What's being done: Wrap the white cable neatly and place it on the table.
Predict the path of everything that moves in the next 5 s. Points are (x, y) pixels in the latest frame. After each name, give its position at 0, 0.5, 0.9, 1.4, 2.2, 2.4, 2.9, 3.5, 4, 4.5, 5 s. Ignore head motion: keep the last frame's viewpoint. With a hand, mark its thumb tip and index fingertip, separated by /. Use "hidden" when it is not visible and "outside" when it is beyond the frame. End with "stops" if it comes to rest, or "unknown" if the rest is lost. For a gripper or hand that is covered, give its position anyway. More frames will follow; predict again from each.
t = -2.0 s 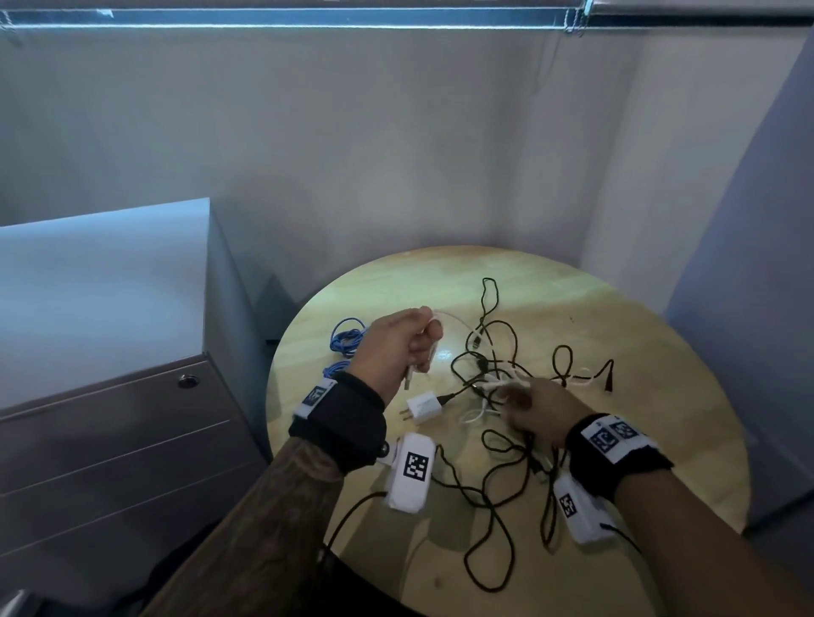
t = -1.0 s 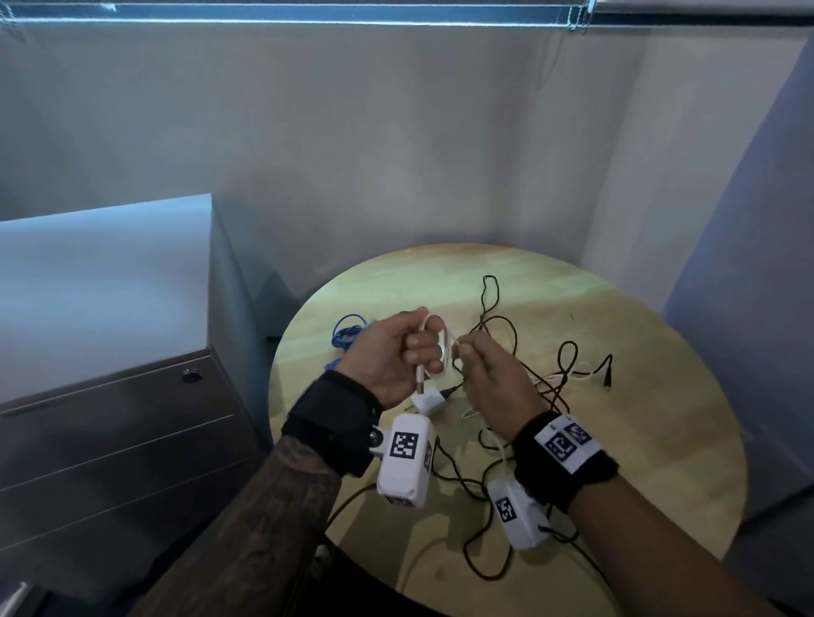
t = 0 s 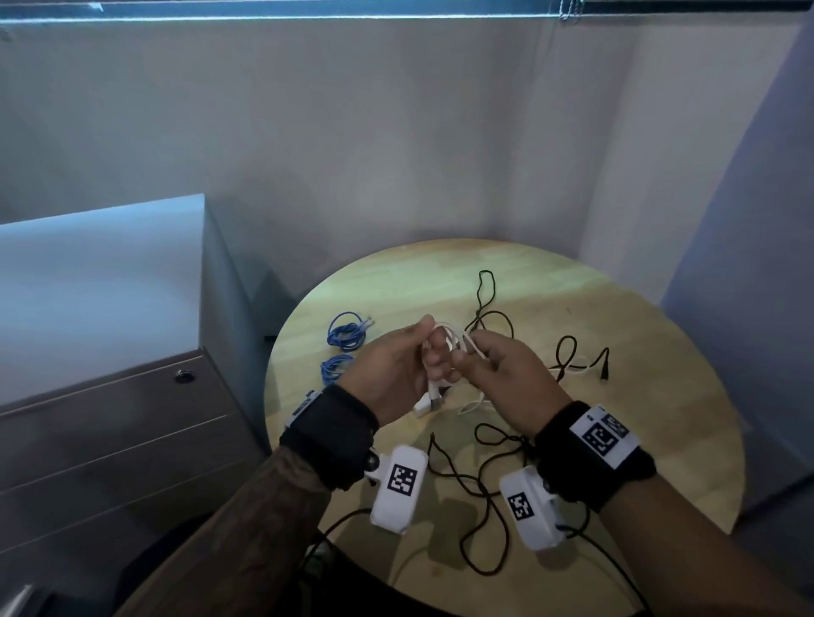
white USB cable: (450, 349) (451, 338) (442, 357) (439, 364) (466, 373) (464, 374) (477, 367) (486, 382) (426, 338) (408, 348) (416, 346)
white USB cable: (476, 405) (476, 405) (476, 405) (476, 405) (476, 405) (476, 405) (476, 405) (476, 405) (476, 405) (476, 405) (507, 384)
left hand: (431, 316)/(439, 346) (428, 315)/(442, 321) (429, 329)/(434, 336) (439, 336)/(434, 345) (459, 369)/(458, 351) (449, 351)/(455, 345) (475, 348)/(472, 347) (474, 363)/(485, 380) (414, 321)/(426, 324) (399, 338)/(390, 332) (429, 312)/(424, 308)
right hand: (451, 351)/(449, 360) (459, 335)/(470, 357) (464, 343)/(455, 345) (458, 369)/(448, 334) (454, 350)/(467, 351) (456, 352)/(470, 353) (477, 315)/(477, 347) (506, 296)/(492, 321) (459, 353)/(459, 355) (516, 334)/(509, 333) (517, 377)/(517, 384)

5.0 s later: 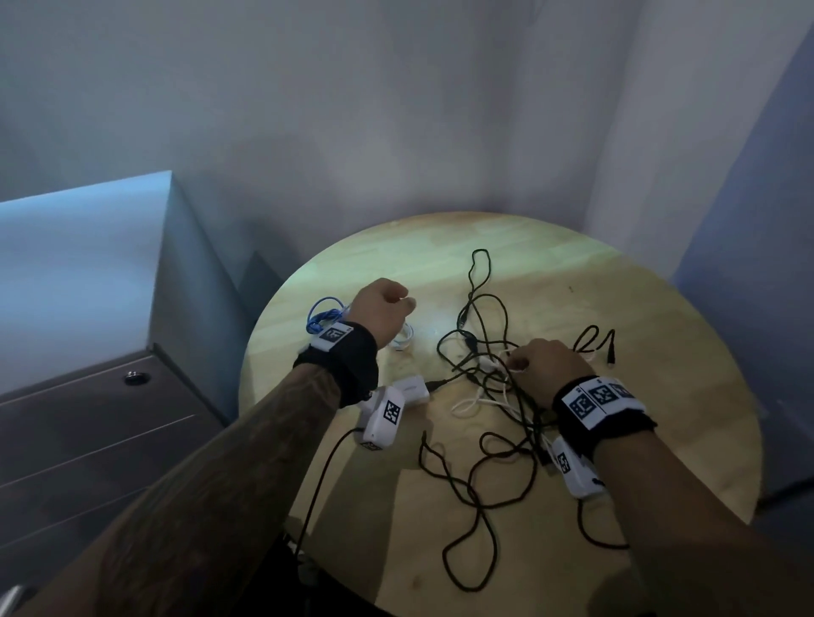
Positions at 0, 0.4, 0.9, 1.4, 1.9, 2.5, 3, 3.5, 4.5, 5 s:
white USB cable: (491, 384) (506, 296) (442, 255) (419, 280) (428, 307) (359, 296) (360, 303) (406, 309) (360, 294) (423, 307)
left hand: (411, 297)/(407, 292) (505, 278)/(502, 245) (421, 234)/(439, 240) (399, 266)/(413, 263) (420, 299)/(443, 311) (361, 261)/(370, 253) (377, 272)/(387, 264) (429, 325)/(429, 339) (368, 278)/(374, 267) (453, 321)/(472, 340)
right hand: (510, 366)/(511, 373) (532, 283)/(520, 274) (537, 322)/(535, 319) (509, 284)/(492, 282) (452, 320)/(441, 315) (421, 347)/(440, 365) (407, 380)/(386, 374) (462, 316)/(473, 328) (429, 355)/(429, 369) (495, 283)/(487, 292)

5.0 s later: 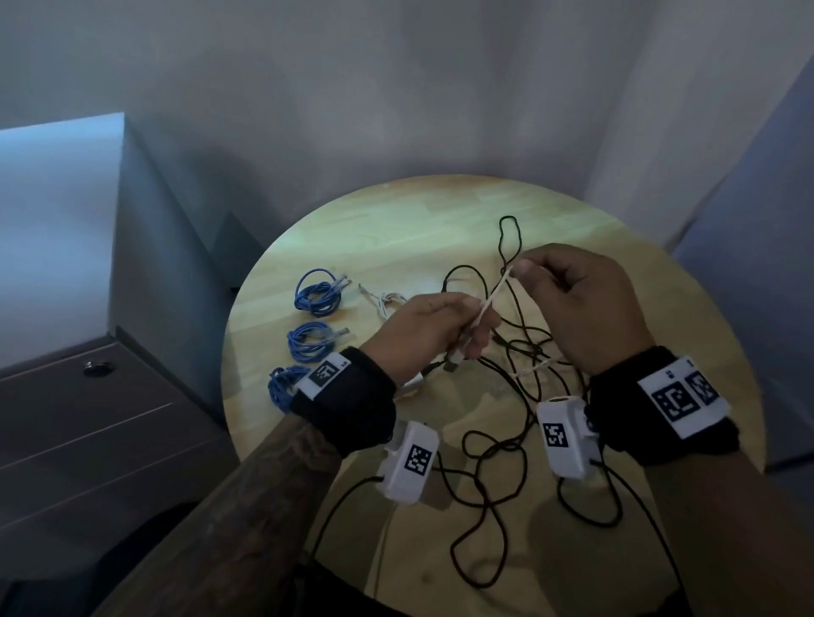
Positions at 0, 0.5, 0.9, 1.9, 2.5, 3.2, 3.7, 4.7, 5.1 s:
white USB cable: (483, 312) (383, 264) (473, 304) (381, 247) (389, 274) (461, 319) (451, 311) (446, 313) (446, 302)
left hand: (468, 303)/(489, 325) (366, 242)/(378, 233) (461, 296)/(464, 332) (377, 253)/(396, 263) (364, 244)/(378, 239) (453, 286)/(446, 323) (438, 269)/(447, 306) (431, 267)/(449, 300) (429, 275)/(456, 294)
right hand: (520, 262)/(509, 272) (427, 337)/(439, 359) (484, 291)/(488, 304) (426, 338)/(442, 369) (435, 347)/(444, 366) (483, 293)/(477, 313) (461, 310)/(473, 330) (466, 299)/(461, 287) (430, 319)/(458, 274)

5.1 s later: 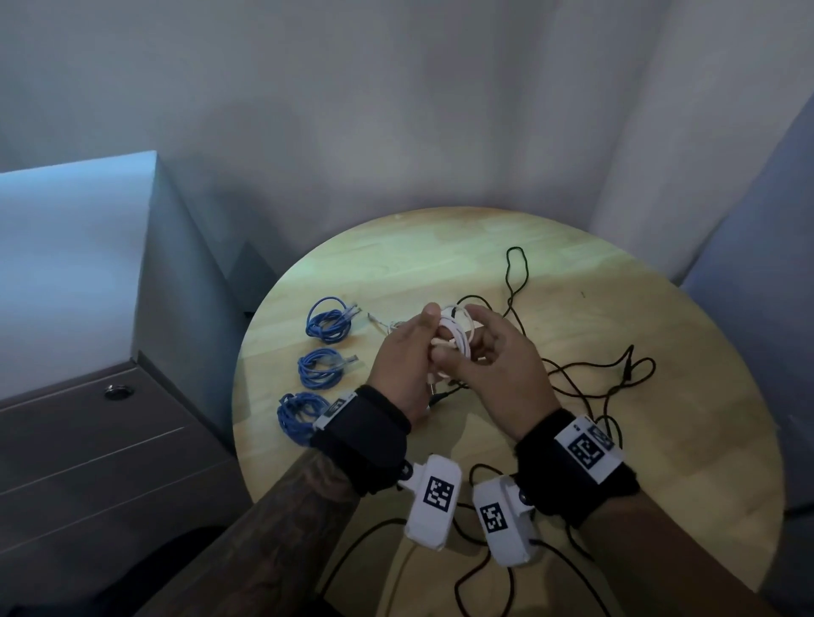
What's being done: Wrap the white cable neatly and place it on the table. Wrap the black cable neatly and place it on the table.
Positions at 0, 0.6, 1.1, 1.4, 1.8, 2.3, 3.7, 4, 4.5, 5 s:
white USB cable: (453, 333) (458, 343) (450, 384) (440, 404) (436, 410) (438, 410) (416, 367) (377, 323) (411, 401) (402, 408)
white charger with black cord: (413, 409) (413, 409) (413, 409) (413, 409) (413, 409) (413, 409) (413, 409) (413, 409) (457, 418) (547, 395)
left hand: (436, 307)/(463, 326) (458, 325)/(468, 336) (457, 365)/(451, 367) (454, 374)/(451, 380) (456, 384)/(446, 388) (429, 362)/(448, 375) (404, 327)/(417, 322) (358, 311)/(364, 297) (403, 379)/(392, 346) (508, 396)/(493, 386)
right hand: (437, 350)/(465, 306) (455, 335)/(466, 330) (447, 347)/(447, 331) (454, 350)/(449, 338) (461, 353)/(446, 356) (531, 298)/(517, 306) (453, 365)/(448, 354) (433, 420)/(432, 397) (521, 395)/(509, 395) (568, 350)/(550, 346)

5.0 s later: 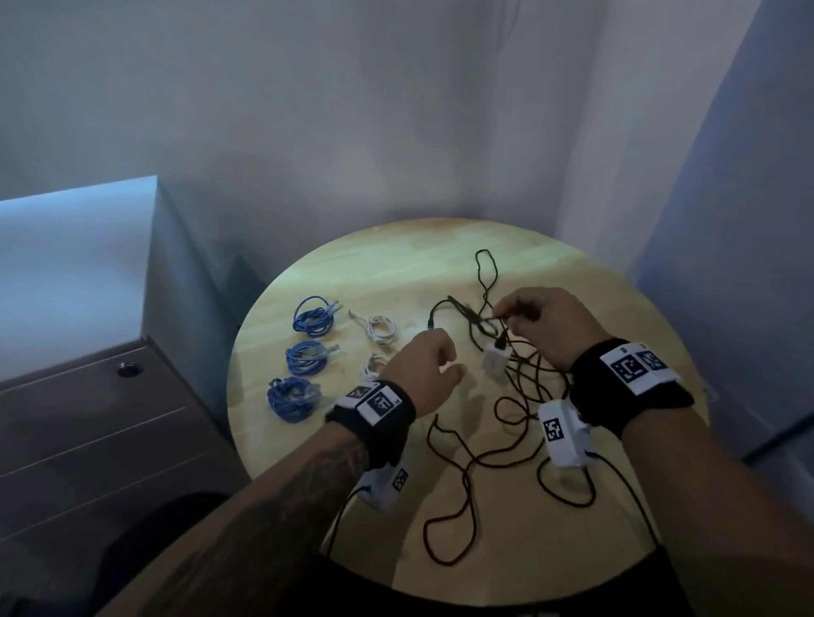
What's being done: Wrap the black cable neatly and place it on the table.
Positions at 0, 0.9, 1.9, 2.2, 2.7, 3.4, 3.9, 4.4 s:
black USB cable: (502, 420) (458, 400) (262, 301) (329, 308) (194, 401) (175, 360) (54, 334) hidden
white charger with black cord: (495, 359) (473, 356) (454, 355) stops
left hand: (464, 364)/(453, 357) (449, 365)/(451, 352) (396, 311)/(378, 254) (388, 303)/(386, 331) (353, 290)/(370, 282) (412, 333)/(437, 340) (340, 287)/(349, 273) (394, 314)/(413, 316)
right hand: (512, 321)/(496, 319) (496, 352)/(494, 351) (456, 304)/(445, 306) (495, 287)/(486, 286) (388, 396)/(407, 413) (443, 286)/(439, 295) (371, 365)/(376, 384) (436, 296)/(429, 316)

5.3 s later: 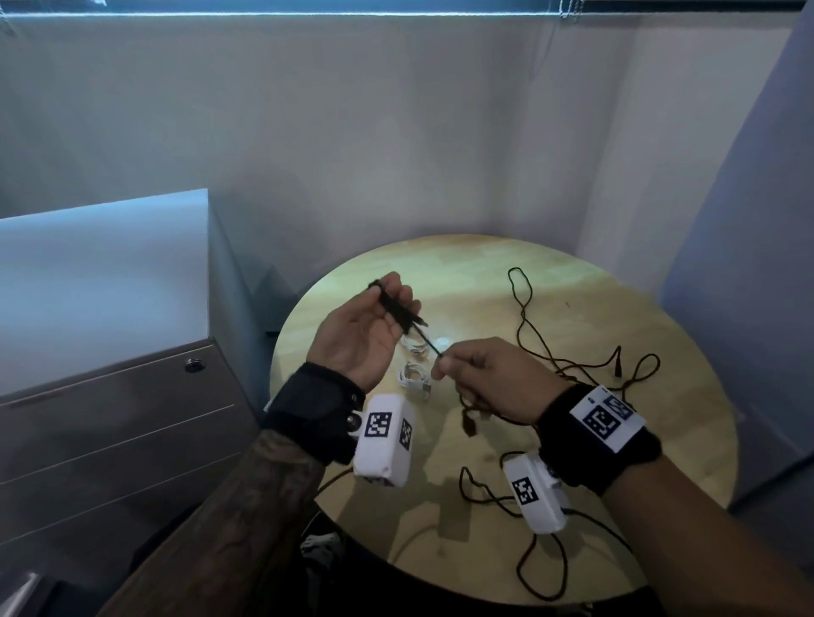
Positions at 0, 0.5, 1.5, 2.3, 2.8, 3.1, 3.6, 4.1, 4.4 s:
black USB cable: (401, 312) (449, 341) (444, 341) (442, 334) (449, 344) (445, 347) (462, 348) (470, 366) (457, 373)
left hand: (385, 292)/(401, 281) (447, 325)/(443, 361) (434, 306)/(431, 343) (421, 310)/(428, 319) (440, 325)/(446, 331) (440, 326)/(432, 335) (451, 333)/(460, 330) (460, 349)/(463, 351) (463, 364)/(461, 355)
right hand: (443, 358)/(440, 379) (471, 324)/(465, 326) (454, 322)/(461, 298) (455, 326)/(452, 333) (470, 328)/(458, 326) (444, 359)/(443, 314) (460, 322)/(468, 322) (476, 339)/(460, 338) (457, 357)/(461, 359)

